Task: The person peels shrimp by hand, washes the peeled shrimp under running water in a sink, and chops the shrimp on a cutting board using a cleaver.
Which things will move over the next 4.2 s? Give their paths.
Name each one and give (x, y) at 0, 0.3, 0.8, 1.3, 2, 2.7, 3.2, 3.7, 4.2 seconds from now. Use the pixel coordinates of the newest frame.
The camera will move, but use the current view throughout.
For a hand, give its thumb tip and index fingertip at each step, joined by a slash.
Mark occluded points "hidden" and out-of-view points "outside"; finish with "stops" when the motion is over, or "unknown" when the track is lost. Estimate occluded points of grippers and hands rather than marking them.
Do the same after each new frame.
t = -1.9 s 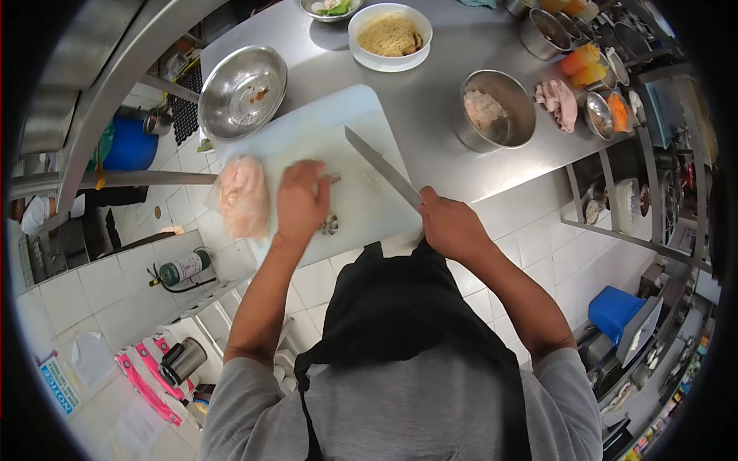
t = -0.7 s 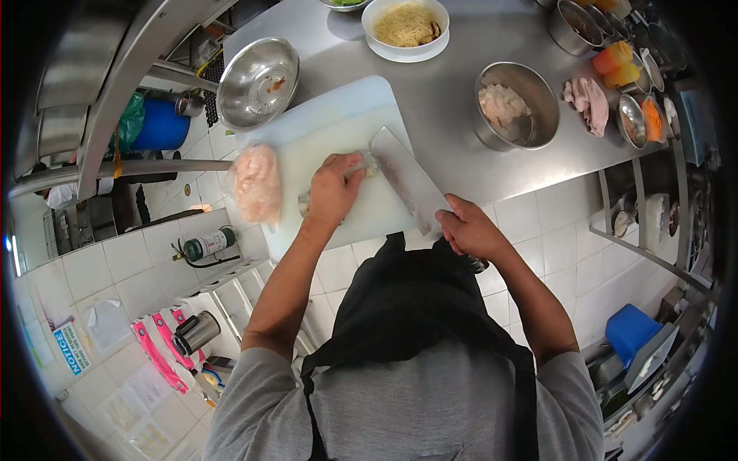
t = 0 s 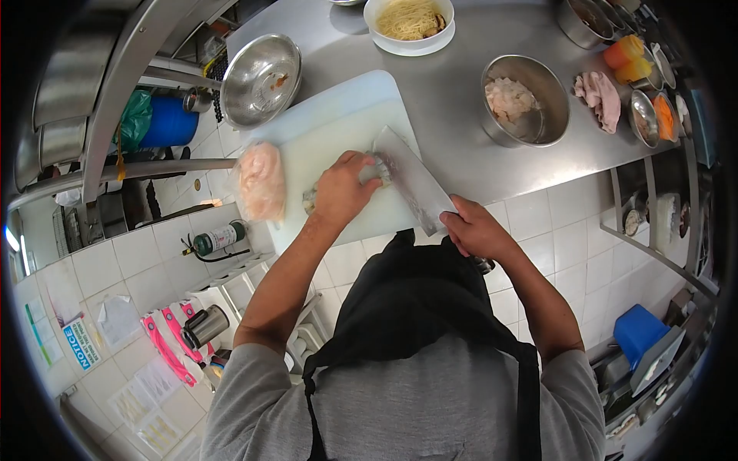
steel cleaver: (415, 184) (397, 171) (389, 172) (376, 165) (380, 185) (384, 190) (379, 191) (396, 175) (408, 183)
peeled shrimp pieces: (378, 168) (376, 170) (381, 176) (381, 171) (390, 161) (396, 152) stops
peeled raw shrimp: hidden hidden hidden hidden hidden (332, 215) (332, 215) (337, 213) (367, 170)
left hand: (375, 183)/(370, 163) (374, 182)/(370, 164) (369, 186)/(367, 172) (361, 183)/(368, 171) (356, 180)/(360, 176) (362, 160)/(358, 164) (325, 141)/(327, 137) (347, 214)/(342, 194) (358, 183)/(358, 171)
right hand: (445, 217)/(450, 223) (425, 204)/(432, 207) (429, 220)/(433, 212) (422, 215)/(419, 205) (422, 227)/(428, 218) (415, 233)/(410, 207) (418, 230)/(418, 209) (429, 215)/(432, 196) (438, 221)/(438, 205)

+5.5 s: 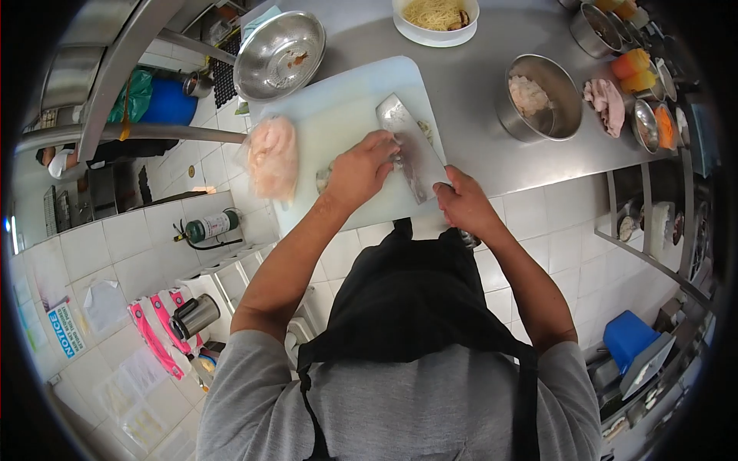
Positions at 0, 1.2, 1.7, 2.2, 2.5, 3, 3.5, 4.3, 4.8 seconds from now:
steel cleaver: (415, 151) (395, 151) (390, 157) (404, 162) (407, 175) (402, 163) (468, 169) (455, 164) (464, 154)
peeled shrimp pieces: (424, 131) (424, 131) (424, 131) (424, 131) (424, 131) (424, 131) (416, 141) (402, 139) (395, 147)
peeled raw shrimp: (394, 156) (384, 162) (381, 164) (382, 146) hidden hidden hidden hidden hidden
left hand: (388, 165)/(391, 150) (379, 169)/(385, 165) (377, 170)/(381, 166) (370, 149)/(375, 145) (391, 142)/(389, 143) (386, 124)/(399, 118) (382, 155)/(413, 144) (404, 175)/(415, 141) (418, 160)/(403, 135)
right hand: (436, 186)/(441, 185) (435, 201)/(435, 188) (438, 206)/(434, 191) (434, 208)/(439, 196) (433, 217)/(434, 204) (438, 216)/(440, 204) (469, 226)/(472, 218) (466, 221)/(466, 222) (475, 213)/(474, 211)

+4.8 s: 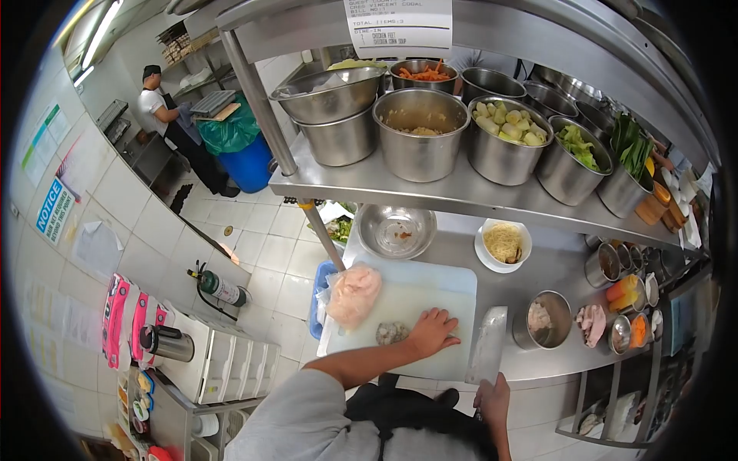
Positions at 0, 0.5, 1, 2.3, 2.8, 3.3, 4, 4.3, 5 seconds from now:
steel cleaver: (490, 347) (476, 342) (470, 343) (464, 345) (457, 328) (455, 340) (455, 347) (454, 343) (450, 334)
left hand: (456, 343)/(454, 324) (446, 349)/(442, 322) (444, 339)/(446, 323) (448, 330)/(450, 326) (446, 332)/(450, 328) (443, 331)/(446, 326) (440, 331)/(443, 326) (442, 331)/(444, 327) (435, 330)/(440, 326)
right hand: (484, 383)/(483, 382) (475, 375)/(482, 369) (468, 376)/(478, 367) (472, 389)/(476, 380) (462, 370)/(466, 361) (459, 384)/(464, 374) (465, 390)/(468, 381) (460, 386)/(464, 376) (459, 372)/(463, 364)

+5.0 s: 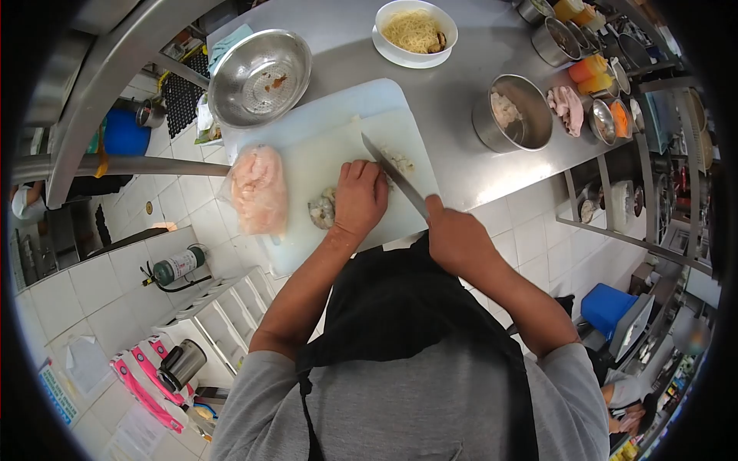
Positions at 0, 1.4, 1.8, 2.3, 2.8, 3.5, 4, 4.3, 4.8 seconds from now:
steel cleaver: (398, 177) (381, 167) (358, 143) (364, 160) (376, 153) (352, 154) (362, 175) (359, 175) (377, 138)
peeled shrimp pieces: (398, 166) (398, 170) (401, 165) (389, 171) (394, 174) (395, 170) (383, 182) stops
left hand: (376, 179)/(380, 170) (374, 199)/(372, 178) (374, 202)/(377, 182) (372, 203)/(372, 183) (376, 195)/(372, 183) (370, 202)/(369, 190) (363, 200)/(364, 194) (363, 198)/(364, 194) (355, 185)/(357, 173)
right hand: (437, 224)/(436, 211) (421, 215)/(419, 200) (396, 186)/(395, 172) (405, 210)/(402, 194) (411, 195)/(415, 182) (397, 194)/(391, 178) (406, 216)/(404, 203) (401, 211)/(400, 198) (406, 178)/(412, 173)

